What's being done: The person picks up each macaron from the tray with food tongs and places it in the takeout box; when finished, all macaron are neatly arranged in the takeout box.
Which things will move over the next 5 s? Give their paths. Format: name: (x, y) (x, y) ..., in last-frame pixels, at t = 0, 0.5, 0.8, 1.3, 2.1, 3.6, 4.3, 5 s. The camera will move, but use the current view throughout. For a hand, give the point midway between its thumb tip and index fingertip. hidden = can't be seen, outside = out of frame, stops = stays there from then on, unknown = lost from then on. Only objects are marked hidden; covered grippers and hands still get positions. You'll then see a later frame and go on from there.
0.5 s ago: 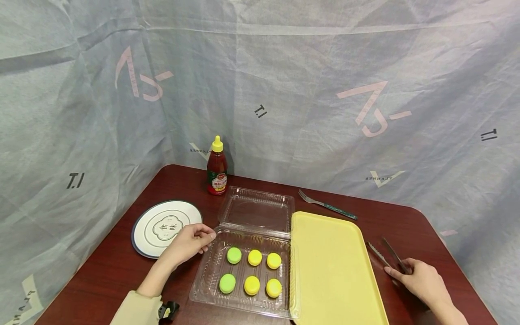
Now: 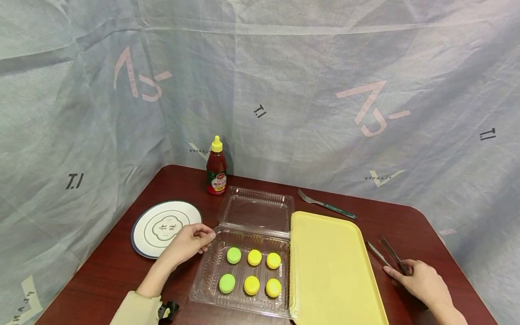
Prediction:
left hand: (217, 236) (215, 233) (213, 231) (215, 216) (224, 207) (220, 198) (211, 217) (207, 249)
right hand: (398, 273) (398, 262) (391, 250) (344, 230) (299, 217) (304, 211) (309, 231) (302, 264)

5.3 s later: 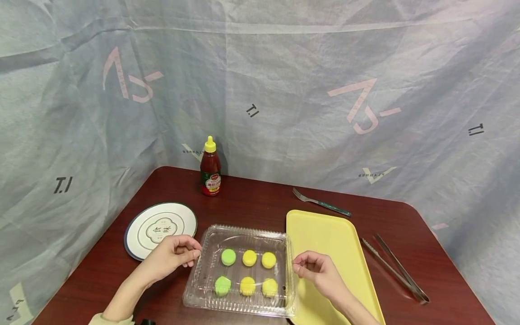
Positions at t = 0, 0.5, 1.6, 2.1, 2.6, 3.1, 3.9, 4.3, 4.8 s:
left hand: (203, 253) (203, 255) (198, 269) (199, 274) (197, 278) (191, 302) stops
right hand: (296, 267) (296, 267) (298, 278) (294, 285) (296, 284) (300, 307) (298, 314) stops

